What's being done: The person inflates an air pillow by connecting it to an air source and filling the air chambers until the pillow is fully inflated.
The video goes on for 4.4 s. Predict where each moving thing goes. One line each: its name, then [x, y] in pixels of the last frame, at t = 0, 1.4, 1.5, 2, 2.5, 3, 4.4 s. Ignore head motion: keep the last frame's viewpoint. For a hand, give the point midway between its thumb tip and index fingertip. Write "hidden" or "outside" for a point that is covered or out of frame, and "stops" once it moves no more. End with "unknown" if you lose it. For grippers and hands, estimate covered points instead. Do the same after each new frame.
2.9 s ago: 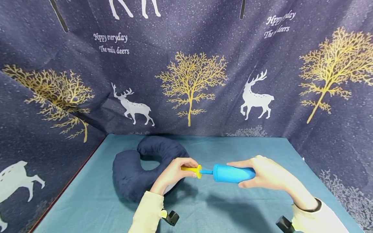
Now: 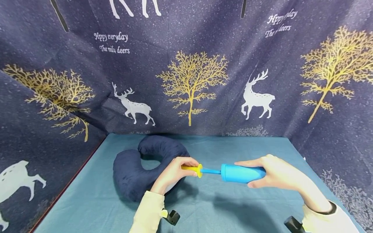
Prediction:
blue hand pump with yellow nozzle: [235, 173] [232, 171] [236, 171] [251, 171] [251, 170] [237, 169] [228, 168]
right hand: [242, 175] [240, 173] [244, 173] [265, 174] [264, 173] [245, 172] [236, 170]

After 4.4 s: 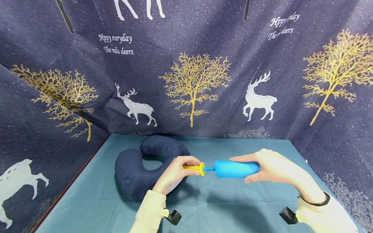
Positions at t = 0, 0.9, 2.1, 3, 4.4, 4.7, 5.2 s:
blue hand pump with yellow nozzle: [230, 169] [257, 171] [223, 169] [232, 172] [242, 171] [232, 170] [219, 170]
right hand: [238, 171] [272, 174] [227, 170] [239, 173] [249, 173] [237, 172] [223, 171]

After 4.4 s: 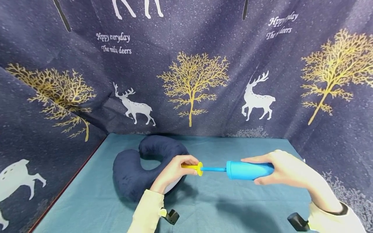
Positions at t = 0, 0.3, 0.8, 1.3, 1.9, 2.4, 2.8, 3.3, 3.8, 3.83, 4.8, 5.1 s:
blue hand pump with yellow nozzle: [241, 170] [231, 170] [217, 170] [216, 169] [233, 170] [248, 171] [258, 173] [246, 171] [233, 169] [232, 169] [217, 169] [216, 168]
right hand: [248, 173] [236, 172] [221, 171] [220, 171] [240, 172] [258, 173] [272, 175] [255, 173] [239, 171] [238, 171] [219, 171] [218, 172]

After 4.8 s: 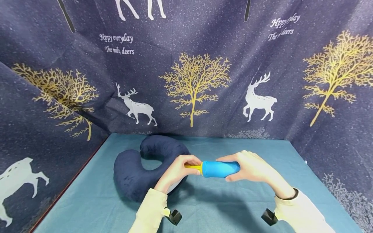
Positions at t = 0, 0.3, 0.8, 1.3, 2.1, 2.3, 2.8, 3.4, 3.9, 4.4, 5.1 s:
blue hand pump with yellow nozzle: [218, 169] [217, 169] [217, 170] [217, 170] [217, 170] [217, 171] [215, 171] [214, 174] [216, 174] [217, 176] [228, 189]
left hand: [201, 169] [201, 169] [191, 172] [176, 167] [172, 163] [172, 165] [173, 169] [172, 171] stops
right hand: [221, 171] [219, 172] [218, 172] [219, 172] [219, 173] [217, 174] [208, 172] [205, 178] [205, 177] [207, 179] [213, 184]

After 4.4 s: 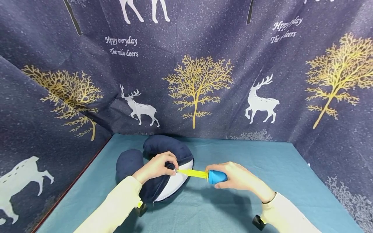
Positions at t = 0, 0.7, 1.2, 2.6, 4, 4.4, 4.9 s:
blue hand pump with yellow nozzle: [219, 177] [230, 190] [235, 185] [257, 169] [257, 171] stops
right hand: [209, 180] [215, 185] [221, 180] [245, 163] [246, 168] [246, 166] [243, 161]

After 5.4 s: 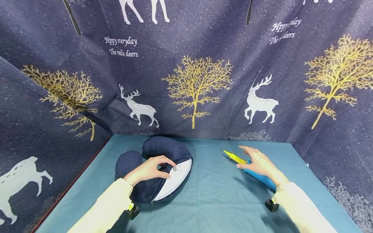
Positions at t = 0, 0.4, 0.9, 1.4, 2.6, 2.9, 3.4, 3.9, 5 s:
right hand: [237, 156] [225, 153] [204, 153] [188, 160] [176, 169] stops

